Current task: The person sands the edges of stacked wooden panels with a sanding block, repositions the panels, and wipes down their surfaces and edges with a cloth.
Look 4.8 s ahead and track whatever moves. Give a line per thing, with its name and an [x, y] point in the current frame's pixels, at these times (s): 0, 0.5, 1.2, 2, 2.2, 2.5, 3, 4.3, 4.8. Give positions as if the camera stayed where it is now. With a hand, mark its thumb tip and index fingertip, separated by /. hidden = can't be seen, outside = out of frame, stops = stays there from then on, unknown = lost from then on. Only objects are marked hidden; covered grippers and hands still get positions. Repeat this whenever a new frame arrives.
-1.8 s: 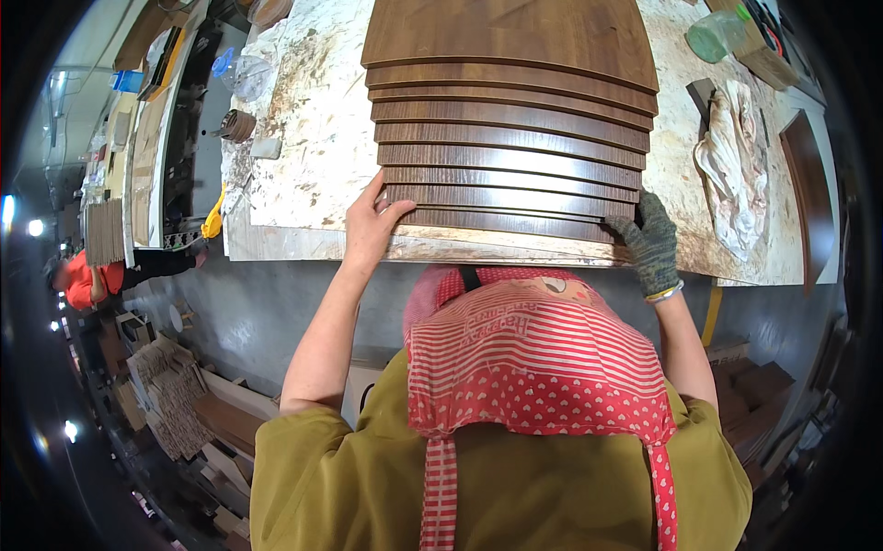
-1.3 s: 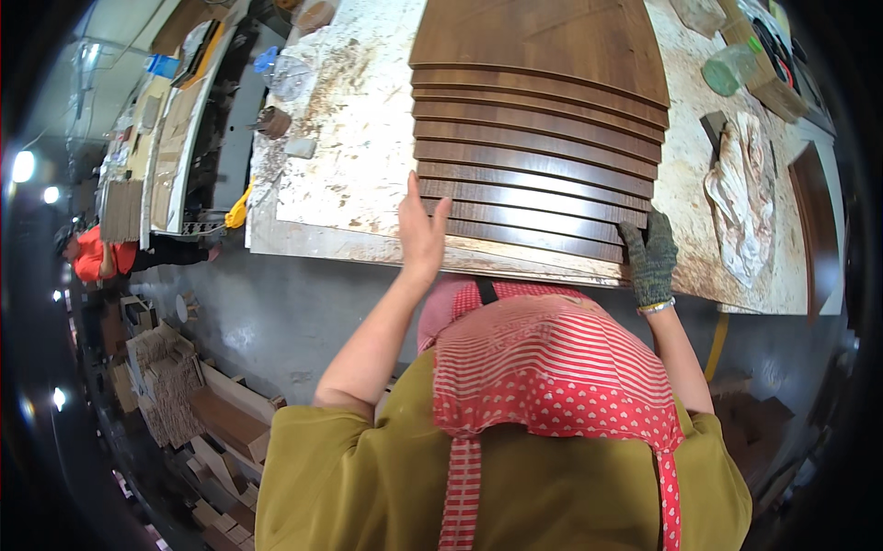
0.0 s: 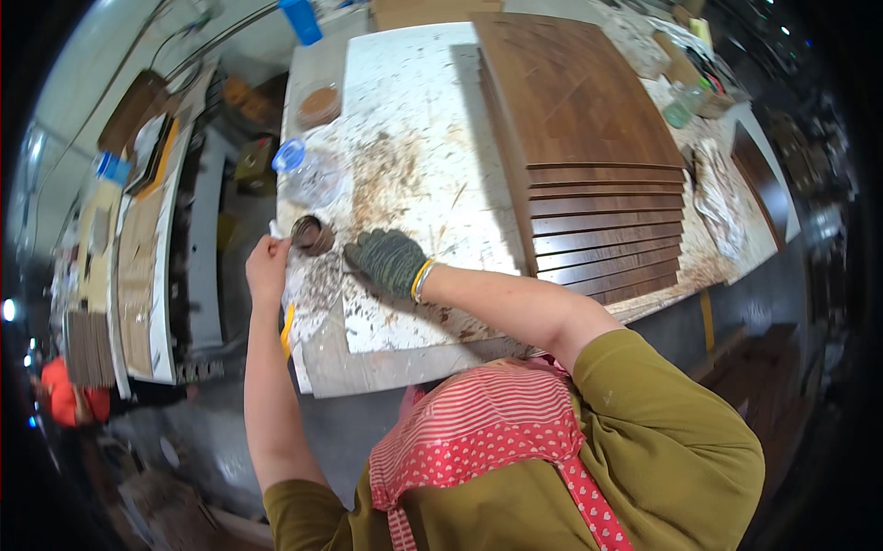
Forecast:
small gray sanding block: [381, 253] [400, 246] [316, 219] [337, 230] [334, 238] [332, 241] hidden hidden [683, 309]
thin metal putty blade: [294, 238] [296, 227] [295, 204] [292, 233] [303, 237] [308, 238] [289, 234] [290, 239] [345, 236]
left hand: [287, 241]/[280, 252] [290, 219]/[290, 218] [285, 189]/[290, 193] [276, 244]/[278, 246] [289, 254]/[291, 258] [299, 256]/[299, 259] [281, 238]/[278, 245] [283, 243]/[281, 243] [469, 143]/[469, 133]
right hand: [366, 275]/[360, 254] [383, 234]/[378, 246] [336, 210]/[314, 198] [348, 217]/[335, 229] [348, 223]/[333, 235] [344, 226]/[331, 235] [323, 210]/[331, 198] [364, 253]/[378, 231] [678, 315]/[691, 305]

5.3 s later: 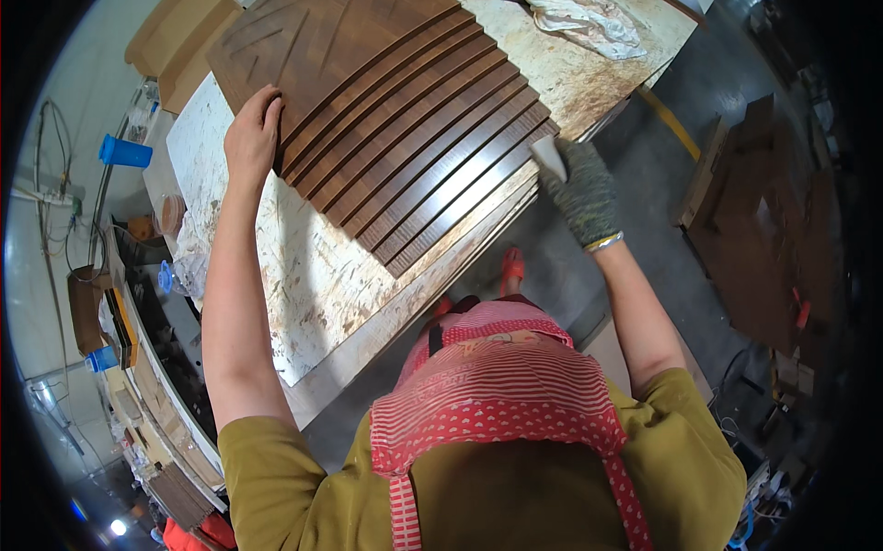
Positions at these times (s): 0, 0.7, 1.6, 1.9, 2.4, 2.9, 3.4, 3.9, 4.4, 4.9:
small gray sanding block: [549, 157] [580, 122] [563, 112] [519, 123] [427, 207] [520, 104] [465, 136] [415, 165] [455, 226] [551, 194]
left hand: [277, 99]/[273, 90] [269, 93]/[270, 76] [267, 97]/[268, 77] [266, 99]/[266, 81] [267, 100]/[265, 81] [268, 101]/[267, 81] [268, 95]/[264, 74] [279, 94]/[272, 70] [377, 86]/[376, 78] [472, 88]/[468, 81]
right hand: [548, 168]/[562, 141] [578, 132]/[594, 111] [560, 123]/[574, 100] [519, 136]/[532, 108] [428, 227]/[431, 192] [519, 119]/[534, 92] [468, 156]/[472, 123] [418, 174]/[427, 150] [452, 243]/[464, 209] [548, 213]/[563, 179]

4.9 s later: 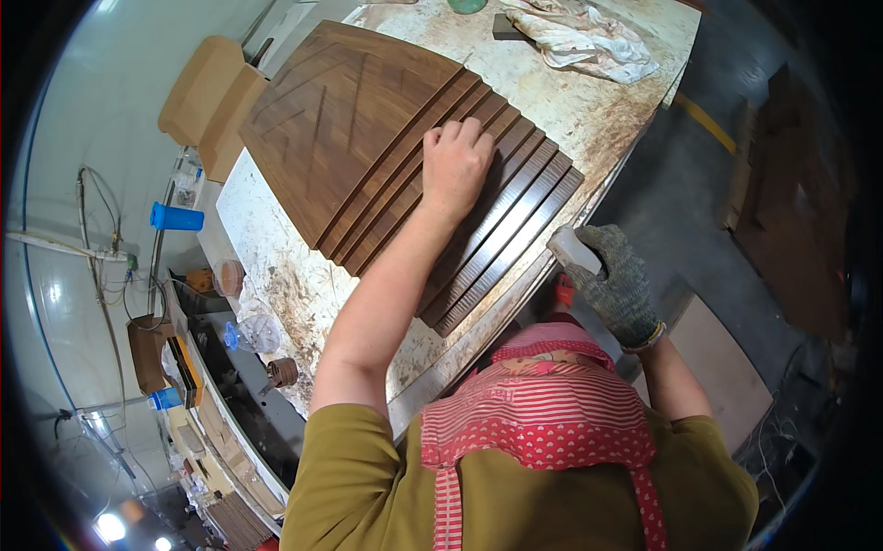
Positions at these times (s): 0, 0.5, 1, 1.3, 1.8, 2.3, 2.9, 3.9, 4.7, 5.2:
small gray sanding block: [574, 251] [596, 224] [572, 210] [585, 210] [531, 119] [369, 307] [509, 114] [471, 126] [493, 78] [332, 285]
left hand: [489, 150]/[484, 146] [415, 307]/[395, 306] [402, 253]/[394, 246] [369, 264]/[362, 269] [300, 194]/[295, 177] [308, 185]/[304, 169] [308, 192]/[302, 174] [306, 195]/[302, 176] [312, 197]/[305, 175] [316, 195]/[313, 168]
right hand: [573, 269]/[584, 234] [597, 239]/[605, 210] [577, 224]/[582, 194] [587, 220]/[592, 193] [531, 132]/[539, 99] [385, 322]/[378, 293] [508, 125]/[521, 96] [471, 140]/[484, 107] [492, 89]/[510, 64] [341, 293]/[337, 260]

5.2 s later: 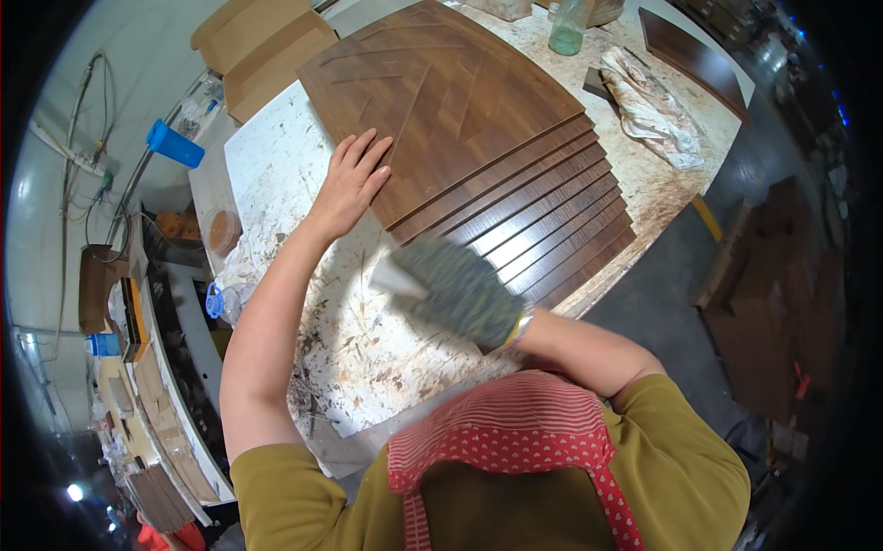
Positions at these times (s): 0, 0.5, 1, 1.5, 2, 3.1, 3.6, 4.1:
small gray sanding block: [395, 278] [558, 129] [350, 323] [480, 212] [596, 118] hidden hidden hidden
stained white cloth: [653, 109] [653, 109] [653, 109] [653, 109] [653, 109] [653, 109] [653, 109] [630, 106]
left hand: [384, 172]/[384, 142] [379, 176]/[380, 146] [380, 162]/[386, 142] [392, 151]/[398, 135] [374, 164]/[384, 142] [411, 147]/[407, 141] [367, 146]/[371, 135] [371, 137]/[368, 117]
right hand: [406, 290]/[405, 252] [557, 140]/[571, 120] [362, 338]/[360, 309] [338, 345]/[337, 342] [596, 125]/[611, 117] [290, 344]/[281, 330] [589, 255]/[565, 226] [627, 114]/[636, 98]

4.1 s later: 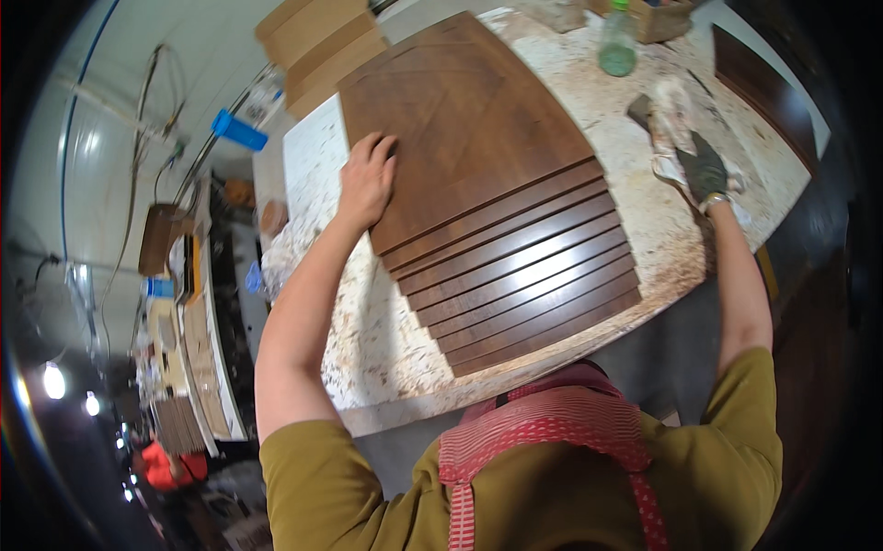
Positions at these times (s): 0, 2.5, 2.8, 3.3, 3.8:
stained white cloth: [684, 141] [531, 263] [455, 265] [722, 225] [422, 313]
left hand: [391, 159]/[391, 140] [409, 149]/[409, 128] [401, 156]/[399, 134] [398, 155]/[397, 132] [409, 151]/[406, 129]
right hand: [678, 151]/[693, 132] [493, 275]/[496, 236] [432, 300]/[410, 260] [707, 183]/[700, 167] [430, 321]/[413, 303]

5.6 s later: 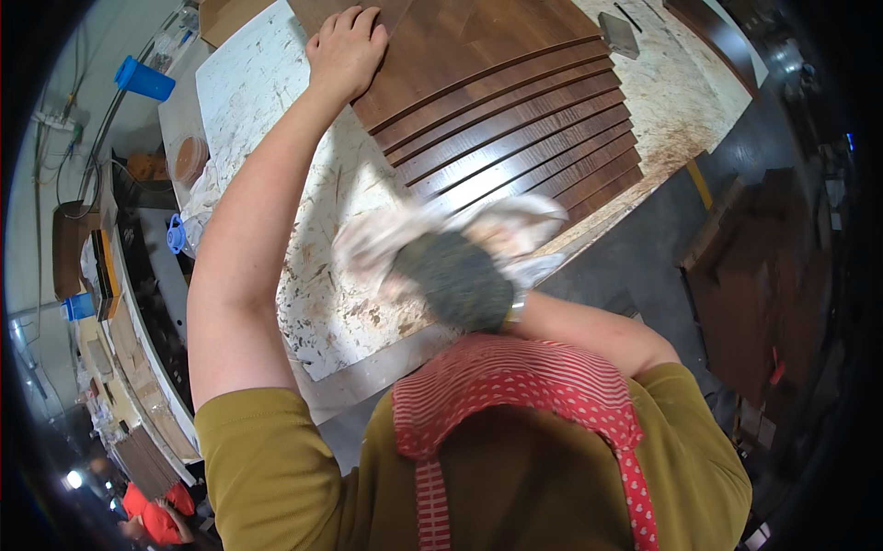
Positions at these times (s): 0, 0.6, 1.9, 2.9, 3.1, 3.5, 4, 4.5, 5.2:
stained white cloth: [439, 245] [478, 224] [633, 161] [476, 298] [524, 260] [543, 254] [672, 171] [669, 179] [528, 245]
left hand: [381, 29]/[372, 8] [372, 25]/[365, 4] [361, 30]/[357, 10] [372, 28]/[364, 12] [379, 19]/[369, 3] [370, 24]/[365, 6] [362, 29]/[356, 7] stops
right hand: [419, 281]/[401, 262] [451, 278]/[433, 237] [636, 162]/[623, 134] [496, 313]/[488, 290] [510, 284]/[509, 262] [525, 294]/[522, 253] [658, 185]/[660, 159] [657, 189]/[655, 163] [527, 268]/[527, 249]

